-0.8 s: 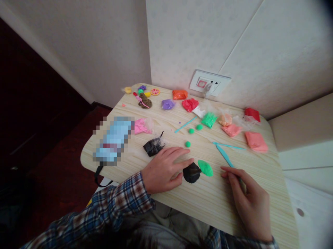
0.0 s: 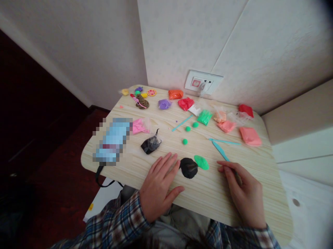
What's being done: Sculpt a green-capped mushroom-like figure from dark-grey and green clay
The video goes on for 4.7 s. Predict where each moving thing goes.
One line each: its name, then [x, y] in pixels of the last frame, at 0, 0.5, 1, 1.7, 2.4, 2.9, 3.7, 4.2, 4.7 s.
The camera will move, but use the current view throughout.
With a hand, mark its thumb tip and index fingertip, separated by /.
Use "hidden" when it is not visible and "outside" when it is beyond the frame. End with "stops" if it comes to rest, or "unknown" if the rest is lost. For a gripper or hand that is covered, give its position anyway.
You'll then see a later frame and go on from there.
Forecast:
left hand: [182, 188]/[181, 162] [190, 198]/[182, 167] [190, 196]/[184, 167] [184, 188]/[182, 162] [184, 179]/[187, 158] [187, 177]/[191, 160] [184, 170]/[191, 152] [175, 160]/[182, 155] [175, 172]/[186, 164]
right hand: [224, 169]/[218, 165] [224, 169]/[218, 164] [225, 169]/[218, 164] [224, 169]/[217, 164] [225, 169]/[217, 164] [225, 169]/[217, 163] [209, 178]/[195, 161] [189, 169]/[187, 161] [192, 173]/[194, 158]

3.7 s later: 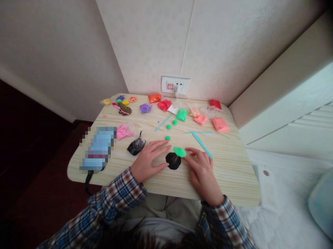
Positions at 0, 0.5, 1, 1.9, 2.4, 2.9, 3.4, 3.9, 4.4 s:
left hand: [168, 163]/[172, 147] [159, 156]/[166, 151] [162, 167]/[171, 158] [160, 165]/[174, 159] [154, 159]/[168, 150] [155, 157]/[166, 154] [177, 166]/[176, 159] [180, 166]/[179, 156] [180, 163]/[179, 152]
right hand: [191, 166]/[178, 154] [173, 161]/[170, 155] [176, 164]/[176, 151] [184, 166]/[175, 156] [174, 163]/[171, 159] [176, 164]/[170, 157] [185, 166]/[184, 154] [188, 169]/[184, 156] [193, 166]/[187, 156]

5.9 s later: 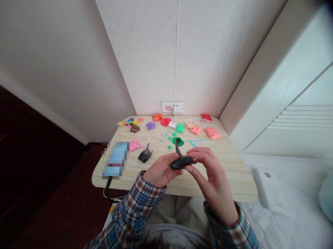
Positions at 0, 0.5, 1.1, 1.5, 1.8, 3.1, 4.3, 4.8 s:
dark-grey clay mushroom figure with green cap: [181, 155] [175, 169] [175, 170] [175, 169] [176, 170] [173, 162] [165, 157] [172, 160]
left hand: [181, 155]/[185, 157] [172, 170]/[175, 167] [173, 172]/[175, 169] [174, 172]/[175, 170] [174, 172]/[175, 171] [170, 163]/[174, 164] [157, 166]/[158, 166] [170, 176]/[166, 171]
right hand: [187, 164]/[187, 160] [187, 187]/[178, 189] [186, 189]/[174, 187] [187, 190]/[173, 189] [186, 191]/[173, 188] [179, 180]/[176, 175] [170, 174]/[171, 163] [181, 142]/[180, 144]

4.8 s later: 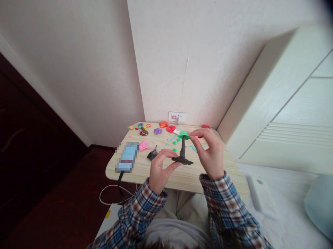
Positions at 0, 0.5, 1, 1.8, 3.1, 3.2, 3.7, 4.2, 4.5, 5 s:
dark-grey clay mushroom figure with green cap: [183, 150] [182, 152] [182, 148] [182, 153] [177, 160] stops
left hand: [181, 162]/[178, 159] [179, 161]/[178, 159] [174, 154]/[177, 154] [177, 149]/[171, 146] [177, 164]/[176, 159] [178, 164]/[176, 159] [178, 165]/[177, 162] [178, 163]/[177, 164] [180, 164]/[178, 164] [180, 161]/[178, 162]
right hand: [191, 137]/[190, 138] [190, 146]/[187, 139] [181, 161]/[181, 144] [187, 163]/[181, 157] [182, 163]/[177, 161] [184, 164]/[177, 161] [190, 163]/[187, 158] [182, 164]/[178, 155] [183, 160]/[178, 156] [182, 157]/[177, 155]

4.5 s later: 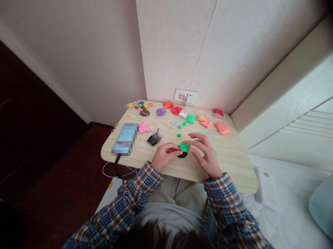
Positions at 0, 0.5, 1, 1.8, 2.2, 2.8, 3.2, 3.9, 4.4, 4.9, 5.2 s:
left hand: [184, 153]/[181, 152] [185, 150]/[182, 150] [185, 148]/[181, 150] [181, 150]/[180, 151] [181, 150]/[180, 151] [182, 148]/[181, 150] [183, 149]/[181, 151] [180, 152]/[180, 144] [178, 163]/[181, 148] [178, 161]/[180, 149] [180, 165]/[181, 149]
right hand: [189, 149]/[184, 143] [188, 145]/[183, 142] [188, 145]/[183, 142] [187, 145]/[181, 142] [187, 146]/[182, 142] [186, 146]/[181, 143] [186, 146]/[181, 143] [190, 152]/[187, 145] [185, 160]/[181, 150] [181, 151]/[182, 145] [181, 150]/[181, 143]

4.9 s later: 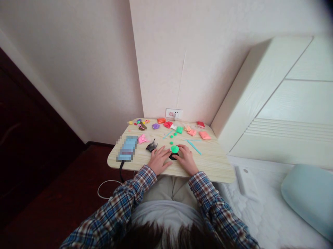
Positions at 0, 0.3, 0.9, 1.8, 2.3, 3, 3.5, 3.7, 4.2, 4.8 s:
dark-grey clay mushroom figure with green cap: [174, 152] [175, 152] [175, 152] [178, 147] [177, 147] [175, 144] [178, 142] [179, 143] [178, 143] [176, 147]
left hand: [172, 162]/[173, 153] [174, 165]/[174, 153] [175, 166]/[174, 154] [167, 157]/[169, 148] [174, 152]/[174, 151] [175, 150]/[174, 149] [173, 150]/[175, 149] [170, 150]/[176, 150] [171, 150]/[177, 149] [172, 154]/[173, 148]
right hand: [174, 154]/[174, 150] [174, 153]/[174, 148] [179, 160]/[175, 153] [176, 148]/[176, 148] [178, 146]/[172, 150] [178, 151]/[177, 151] [182, 152]/[179, 147] [184, 152]/[181, 148] [183, 152]/[180, 148] [181, 152]/[177, 151]

